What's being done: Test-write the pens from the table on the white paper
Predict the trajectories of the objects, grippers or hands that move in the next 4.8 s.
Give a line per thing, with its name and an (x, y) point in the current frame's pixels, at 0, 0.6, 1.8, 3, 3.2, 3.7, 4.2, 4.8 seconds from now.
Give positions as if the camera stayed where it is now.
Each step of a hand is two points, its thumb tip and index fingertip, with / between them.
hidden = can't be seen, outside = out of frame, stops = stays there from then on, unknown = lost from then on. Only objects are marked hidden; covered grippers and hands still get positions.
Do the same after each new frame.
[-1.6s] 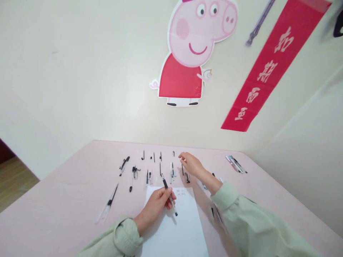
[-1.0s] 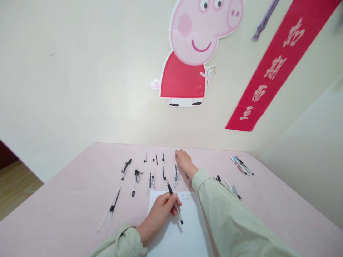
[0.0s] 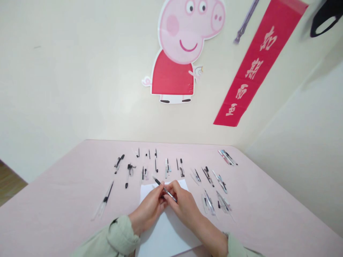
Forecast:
clear gel pen with black grip: (167, 191) (172, 191) (187, 185) (187, 189) stops
pen cap with black clip: (166, 172) (161, 194) hidden hidden hidden hidden hidden hidden
left hand: (166, 182)/(171, 188) (166, 179)/(170, 184) (166, 206)/(168, 199) stops
right hand: (167, 197)/(167, 192) (170, 193)/(165, 189) (181, 183)/(180, 184) (178, 188)/(179, 191) stops

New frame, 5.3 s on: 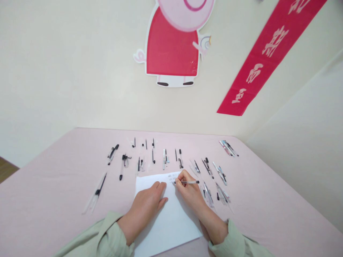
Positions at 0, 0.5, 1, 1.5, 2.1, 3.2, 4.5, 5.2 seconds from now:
clear gel pen with black grip: (186, 182) (187, 182) (187, 181) (190, 180) (189, 181) (189, 181) (191, 180) (175, 202)
left hand: (162, 198)/(164, 191) (163, 197)/(164, 191) (163, 197)/(164, 191) (163, 198)/(164, 191) (163, 197)/(164, 190) (162, 198)/(164, 192) (162, 198)/(164, 191) (160, 174)/(166, 175)
right hand: (178, 180)/(180, 183) (179, 180)/(180, 183) (178, 179)/(180, 183) (181, 178)/(182, 182) (179, 178)/(181, 182) (180, 179)/(182, 182) (182, 178)/(184, 181) (163, 194)/(159, 189)

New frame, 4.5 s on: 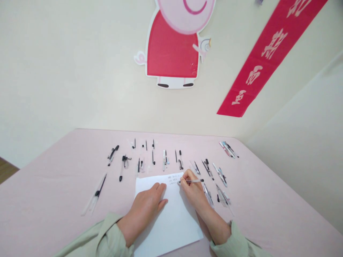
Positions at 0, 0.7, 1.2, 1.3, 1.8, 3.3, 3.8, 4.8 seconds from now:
clear gel pen with black grip: (191, 181) (175, 203) (191, 189) (194, 181) (188, 184) (180, 177) (168, 178) (225, 157)
pen cap with black clip: hidden (161, 182) (167, 181) (165, 182) (168, 185) (166, 181) (157, 177) (222, 150)
left hand: (162, 199)/(164, 192) (160, 175)/(166, 176) (163, 181)/(167, 179) (163, 180)/(165, 179) (168, 184)/(169, 181) (167, 183)/(168, 179) (164, 177)/(161, 177) (169, 180)/(169, 185)
right hand: (182, 179)/(184, 182) (163, 195)/(159, 190) (180, 176)/(172, 173) (186, 172)/(175, 171) (177, 177)/(179, 183) (188, 168)/(187, 176) (181, 179)/(175, 180) (230, 165)/(230, 165)

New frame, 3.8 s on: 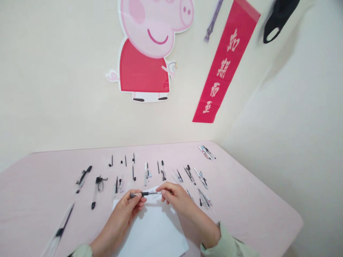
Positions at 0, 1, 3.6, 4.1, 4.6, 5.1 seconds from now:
clear gel pen with black grip: (148, 193) (204, 161) (202, 153) stops
pen cap with black clip: (136, 195) (200, 155) (198, 149) stops
black ink refill: (203, 177) (203, 177) (203, 177) (206, 177) (207, 174) (146, 200)
left hand: (144, 194)/(142, 194) (149, 196)/(150, 201) unknown
right hand: (162, 192)/(156, 194) (209, 168)/(210, 168) (206, 181)/(207, 182) (209, 182)/(210, 183) (210, 179)/(210, 181) (156, 209)/(154, 209)

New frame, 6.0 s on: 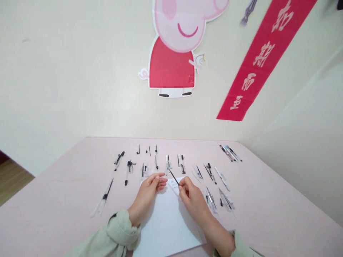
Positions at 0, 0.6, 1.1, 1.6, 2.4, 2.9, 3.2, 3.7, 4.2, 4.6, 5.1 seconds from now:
black ink refill: (175, 178) (168, 184) (170, 183) (171, 182) (169, 182) (168, 181) (165, 177) (165, 177) (165, 177) (164, 175) (159, 173)
white pen barrel: (221, 178) (221, 178) (221, 178) (221, 178) (219, 175) (222, 176) (205, 180) (199, 186) (198, 186) (192, 181) (172, 173)
right hand: (180, 188)/(180, 190) (177, 193)/(177, 195) (180, 189)/(178, 190) (179, 187)/(179, 191) (220, 176)/(220, 179) (230, 185)/(230, 187) (219, 181)/(217, 182) (213, 185)/(211, 187) (213, 186)/(211, 188) (207, 182)/(206, 183) (180, 173)/(180, 172)

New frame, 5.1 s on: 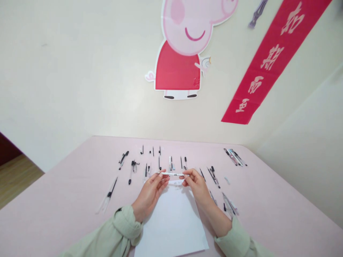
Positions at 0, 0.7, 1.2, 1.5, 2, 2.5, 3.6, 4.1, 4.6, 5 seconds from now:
white pen barrel: (175, 174) (169, 168) (169, 168) (169, 169) (169, 170) (168, 172) (166, 174) (167, 178) (166, 179) (172, 183)
translucent bluish pen cap: (227, 181) (227, 181) (227, 181) (227, 181) (227, 181) (227, 181) (227, 181) (227, 181) (226, 179) (191, 173)
left hand: (163, 174)/(165, 172) (156, 168)/(162, 166) (158, 167)/(157, 170) (158, 168)/(157, 170) (158, 169)/(157, 169) (157, 169)/(157, 169) (157, 167)/(161, 166) (162, 169)/(166, 171) (163, 170)/(166, 171) (165, 171)/(169, 174)
right hand: (183, 175)/(183, 174) (176, 170)/(177, 169) (177, 170)/(177, 170) (176, 170)/(177, 170) (175, 173)/(177, 172) (177, 170)/(175, 179) (173, 178)/(172, 184) (184, 173)/(182, 173) (226, 178)/(228, 179) (193, 173)/(192, 174)

